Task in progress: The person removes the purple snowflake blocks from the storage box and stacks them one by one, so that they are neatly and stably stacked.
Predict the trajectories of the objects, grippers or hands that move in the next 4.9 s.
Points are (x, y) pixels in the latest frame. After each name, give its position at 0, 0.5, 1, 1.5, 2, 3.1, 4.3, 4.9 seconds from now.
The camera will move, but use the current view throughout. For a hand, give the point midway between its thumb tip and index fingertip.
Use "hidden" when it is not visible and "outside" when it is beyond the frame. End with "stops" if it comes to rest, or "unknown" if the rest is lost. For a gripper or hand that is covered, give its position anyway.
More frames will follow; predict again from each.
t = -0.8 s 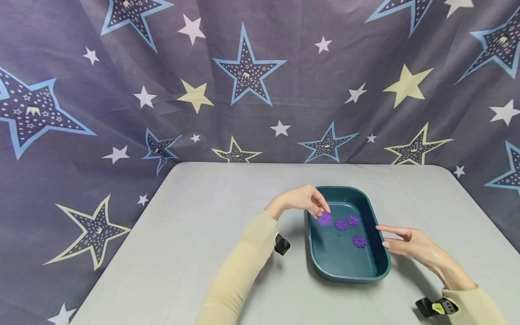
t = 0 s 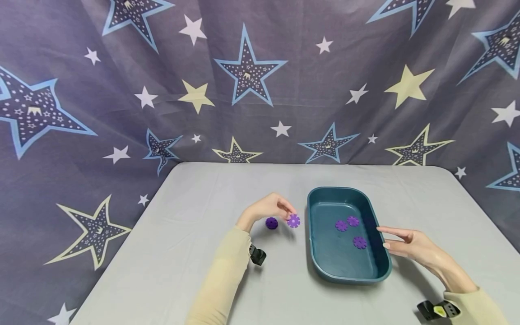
purple snowflake block: (293, 220) (279, 218) (272, 219) stops
left hand: (287, 215) (272, 213) (267, 213) (264, 216) (264, 216) (266, 211) (309, 212) (326, 214)

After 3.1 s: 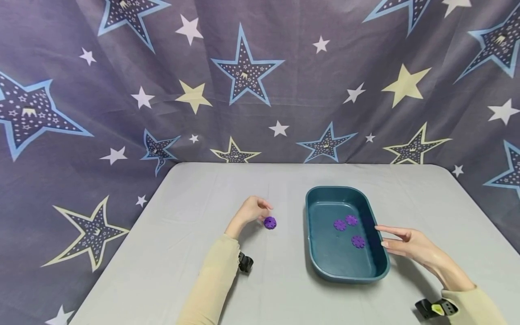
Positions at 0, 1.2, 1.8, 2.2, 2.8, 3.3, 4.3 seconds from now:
left hand: (264, 211) (307, 211) (324, 213) (330, 218) (334, 224) stops

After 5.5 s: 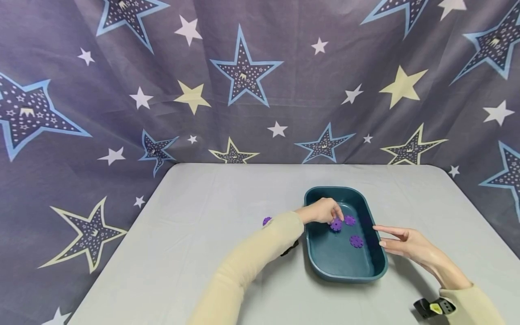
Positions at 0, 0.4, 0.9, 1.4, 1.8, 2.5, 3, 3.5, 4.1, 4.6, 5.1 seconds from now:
purple snowflake block: (336, 225) (334, 220) (331, 217) (323, 214) (312, 211) (289, 214) (277, 215) (270, 219) stops
left hand: (329, 219) (328, 215) (325, 212) (316, 210) (305, 207) (281, 210) (268, 212) (263, 215) stops

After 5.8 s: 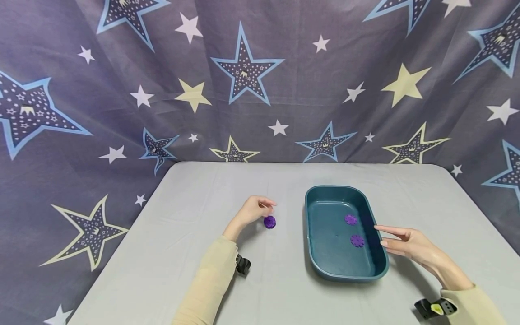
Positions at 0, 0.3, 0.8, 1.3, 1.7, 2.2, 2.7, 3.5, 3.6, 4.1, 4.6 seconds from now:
left hand: (268, 208) (281, 206) (298, 205) (321, 212) (335, 222) (344, 234) (350, 239) (351, 240) (351, 240) (351, 241) (347, 239)

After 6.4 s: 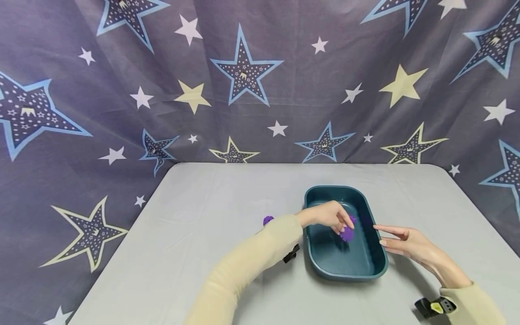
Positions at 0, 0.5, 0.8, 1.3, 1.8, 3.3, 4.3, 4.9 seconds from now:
purple snowflake block: (347, 234) (342, 224) (333, 219) (315, 211) (293, 210) (270, 219) stops
left hand: (342, 229) (335, 220) (326, 214) (308, 207) (284, 206) (261, 217) (262, 216) (261, 212)

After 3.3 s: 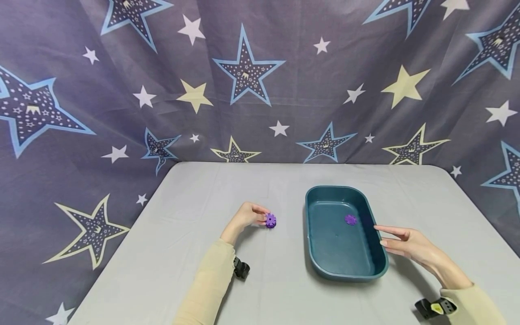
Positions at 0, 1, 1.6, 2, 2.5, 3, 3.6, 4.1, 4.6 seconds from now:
left hand: (262, 216) (263, 216) (262, 211) (279, 204) (302, 203) (319, 205) (341, 207) (353, 209) (352, 210)

